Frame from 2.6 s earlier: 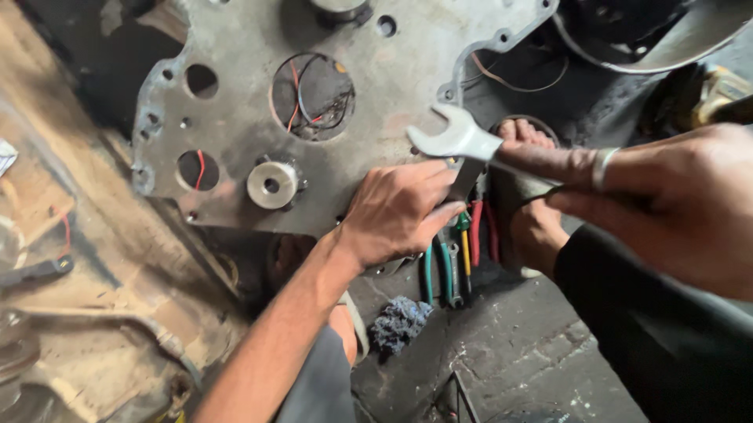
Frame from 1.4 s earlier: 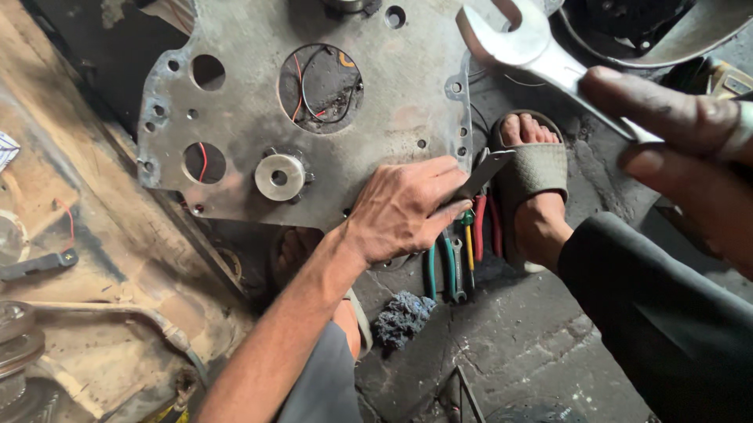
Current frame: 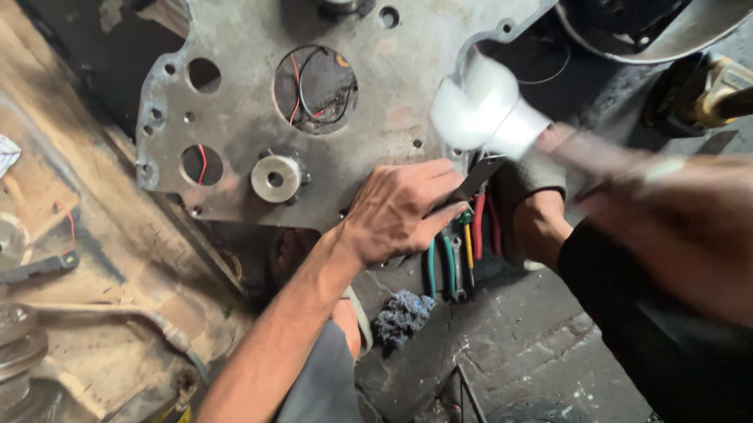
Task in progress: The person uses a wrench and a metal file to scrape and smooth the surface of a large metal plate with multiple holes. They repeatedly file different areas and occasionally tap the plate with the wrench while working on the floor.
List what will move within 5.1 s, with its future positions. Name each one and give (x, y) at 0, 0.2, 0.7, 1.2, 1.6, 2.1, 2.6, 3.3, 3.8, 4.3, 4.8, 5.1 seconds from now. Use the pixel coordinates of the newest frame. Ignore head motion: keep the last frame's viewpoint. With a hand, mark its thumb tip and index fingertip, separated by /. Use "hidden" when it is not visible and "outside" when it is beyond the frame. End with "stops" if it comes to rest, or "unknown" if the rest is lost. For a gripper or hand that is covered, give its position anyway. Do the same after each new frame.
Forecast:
silver open-end wrench: (571, 150) (595, 135) (602, 140) (608, 124) (626, 136) (560, 180) (558, 177) (604, 140) (569, 140) (545, 154) (534, 151) (520, 158)
flat metal file blade: (472, 182) (474, 179) (478, 181) (479, 190) (477, 180) (471, 193) (470, 191) (463, 165) (464, 170) (462, 173) (458, 174) (449, 176)
left hand: (459, 215)/(455, 190) (457, 216)/(453, 192) (461, 218)/(456, 192) (462, 223)/(458, 200) (465, 211)/(459, 187) (466, 209)/(462, 187) (464, 213)/(454, 192) (464, 191)/(448, 176) (465, 190)/(447, 179) (466, 189)/(447, 180) (467, 185)/(448, 178) (465, 185)/(460, 177)
right hand: (586, 208)/(549, 159) (609, 187)/(579, 127) (620, 191)/(591, 130) (602, 211)/(584, 152) (631, 203)/(612, 161) (578, 235)/(559, 208) (588, 232)/(549, 177) (641, 198)/(606, 140) (598, 204)/(572, 147) (585, 212)/(549, 162) (574, 208)/(529, 136) (531, 229)/(484, 156)

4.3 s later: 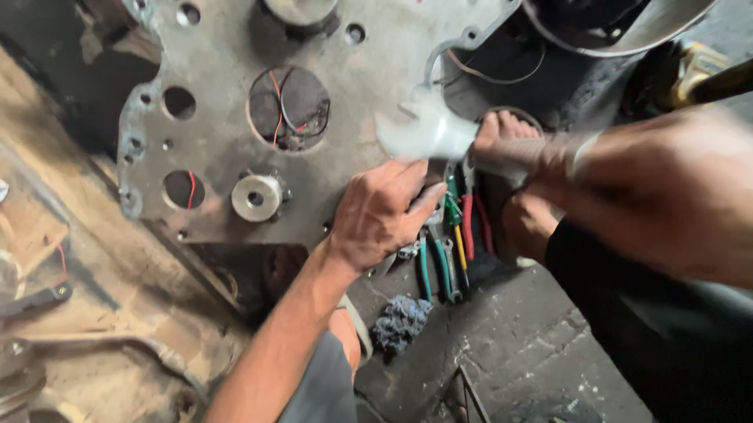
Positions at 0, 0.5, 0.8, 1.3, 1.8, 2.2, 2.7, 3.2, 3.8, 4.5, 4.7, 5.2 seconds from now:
silver open-end wrench: (500, 153) (492, 150) (470, 160) (461, 128) (483, 100) (465, 152) (460, 172) (464, 160) (460, 176) (465, 189) (477, 153) (465, 170)
flat metal file blade: (434, 176) (430, 177) (420, 180) (421, 172) (427, 166) (418, 178) (421, 187) (421, 183) (421, 192) (422, 202) (430, 179) (427, 189)
left hand: (439, 191)/(421, 184) (439, 188)/(421, 182) (436, 188)/(430, 180) (435, 195)/(404, 206) (439, 200)/(417, 206) (436, 186)/(428, 185) (437, 194)/(416, 201) (438, 196)/(422, 197) (446, 190)/(423, 199) (441, 197)/(416, 205) stops
right hand: (544, 204)/(504, 160) (536, 202)/(485, 136) (489, 225)/(435, 161) (497, 215)/(468, 178) (527, 201)/(487, 142) (542, 232)/(506, 186) (495, 237)/(430, 158) (494, 221)/(430, 146) (512, 243)/(508, 228) (510, 239)/(474, 188) (530, 244)/(524, 211) (530, 248)/(489, 202)

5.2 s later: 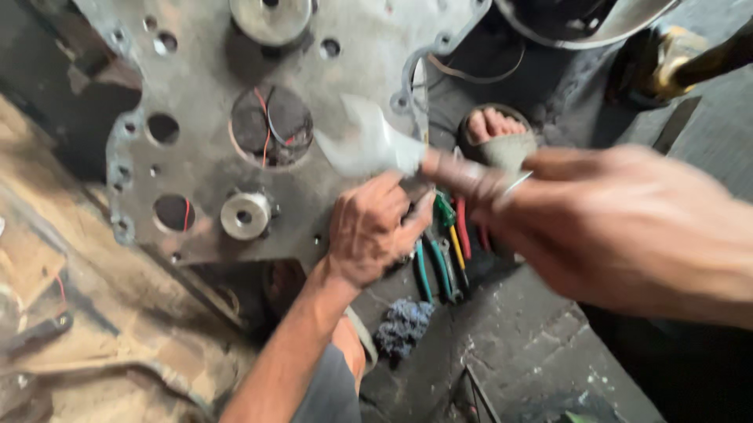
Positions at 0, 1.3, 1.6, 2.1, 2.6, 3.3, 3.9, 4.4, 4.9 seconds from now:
silver open-end wrench: (447, 169) (447, 192) (456, 157) (454, 159) (459, 142) (430, 144) (439, 160) (444, 151) (436, 140)
flat metal file blade: (414, 190) (413, 208) (416, 192) (409, 192) (410, 183) (399, 179) (402, 185) (403, 183) (403, 175)
right hand: (516, 243)/(473, 199) (485, 240)/(428, 167) (490, 230)/(448, 176) (504, 235)/(449, 162) (485, 220)/(414, 131) (491, 216)/(421, 140) (505, 227)/(452, 176) (500, 226)/(446, 166) (495, 211)/(434, 148)

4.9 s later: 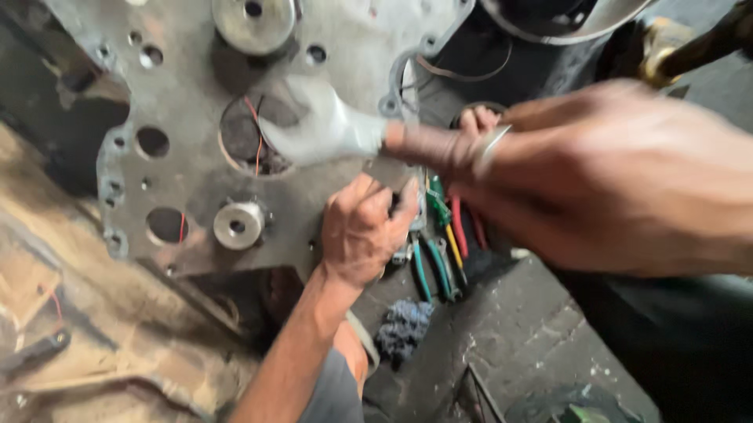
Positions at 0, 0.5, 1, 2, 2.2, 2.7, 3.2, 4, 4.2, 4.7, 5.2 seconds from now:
silver open-end wrench: (414, 141) (418, 126) (541, 153) stops
flat metal file blade: (391, 175) (394, 171) (385, 201) (436, 197) (516, 161) (447, 152) (448, 152) (501, 204) (534, 236) (418, 296) (462, 156)
large metal plate with holes: (279, 95) (279, 95) (279, 95) (279, 95) (279, 95) (297, 104) (274, 111) (280, 110) (282, 99) stops
left hand: (417, 192)/(401, 201) (421, 196)/(395, 214) (415, 215)/(408, 208) (414, 219)/(402, 216) (316, 187)/(266, 156) (274, 183)/(217, 152) (237, 195)/(194, 157) (232, 188)/(204, 158) (271, 200)/(207, 168) (370, 258)/(381, 272) (297, 192)/(261, 170)
right hand: (479, 207)/(416, 148) (470, 207)/(454, 180) (550, 183)/(558, 130) (471, 187)/(462, 181) (506, 163)/(501, 163) (444, 163)/(459, 144) (447, 150)/(464, 144) (531, 199)/(498, 171) (536, 255)/(486, 219) (473, 299)/(438, 266) (467, 190)/(464, 144)

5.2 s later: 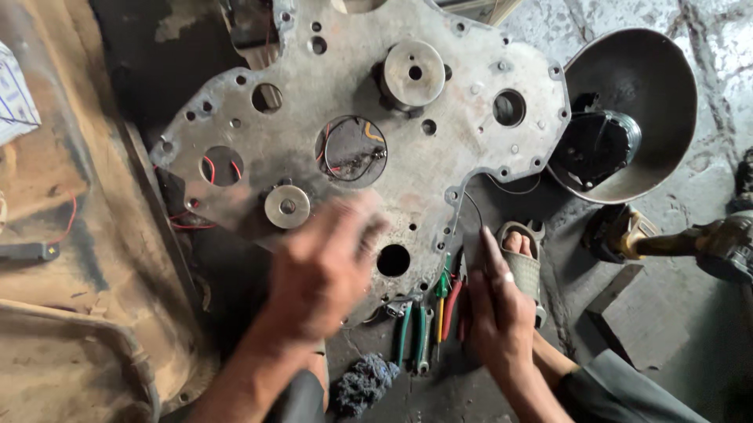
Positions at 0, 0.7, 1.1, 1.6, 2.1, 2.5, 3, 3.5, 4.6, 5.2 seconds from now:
flat metal file blade: (485, 256) (457, 245) (454, 239) (454, 259) (462, 210) (456, 245) (500, 229) (459, 241) (458, 246) (456, 239)
large metal plate with holes: (387, 133) (389, 142) (390, 137) (392, 146) (393, 128) (396, 145) (396, 134) (396, 133) (396, 130) (394, 123)
left hand: (388, 224)/(372, 191) (338, 160)/(320, 126) (338, 162)/(321, 128) (335, 160)/(318, 125) (339, 164)/(322, 130) (342, 160)/(325, 124) (337, 162)/(322, 127) stops
right hand: (478, 286)/(489, 247) (471, 254)/(470, 209) (468, 258)/(468, 216) (483, 252)/(473, 208) (484, 242)/(482, 189) (481, 248)/(474, 192) (487, 260)/(505, 213) (461, 252)/(468, 228) (459, 255)/(464, 234) (461, 261)/(467, 243)

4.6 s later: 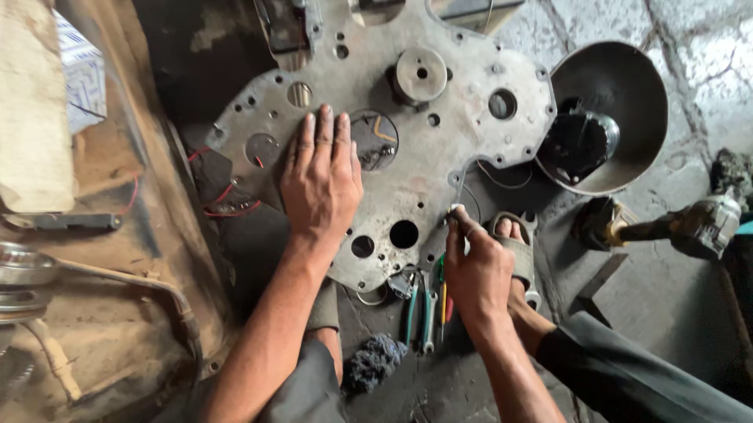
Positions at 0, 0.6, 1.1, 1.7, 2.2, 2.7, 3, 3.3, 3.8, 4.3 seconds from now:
flat metal file blade: (454, 220) (452, 218) (456, 218) (455, 241) (455, 252) (459, 251) (456, 238) (457, 230) (453, 227) (454, 221)
large metal plate with holes: (400, 126) (398, 120) (398, 128) (398, 136) (401, 143) (404, 139) (400, 132) (400, 122) (396, 120) (396, 117)
left hand: (354, 151)/(344, 122) (352, 150)/(339, 123) (350, 149)/(340, 121) (353, 152)/(341, 124) (353, 151)/(341, 123) (352, 147)/(342, 120) (350, 143)/(340, 116) (350, 139)/(339, 112) stops
right hand: (455, 226)/(459, 211) (457, 235)/(461, 222) (454, 233)/(455, 224) (450, 244)/(451, 227) (454, 247)/(460, 229) (455, 241)/(463, 227) (450, 238)/(454, 224) (455, 238)/(456, 225) (453, 239)/(454, 228) (450, 234)/(450, 226)

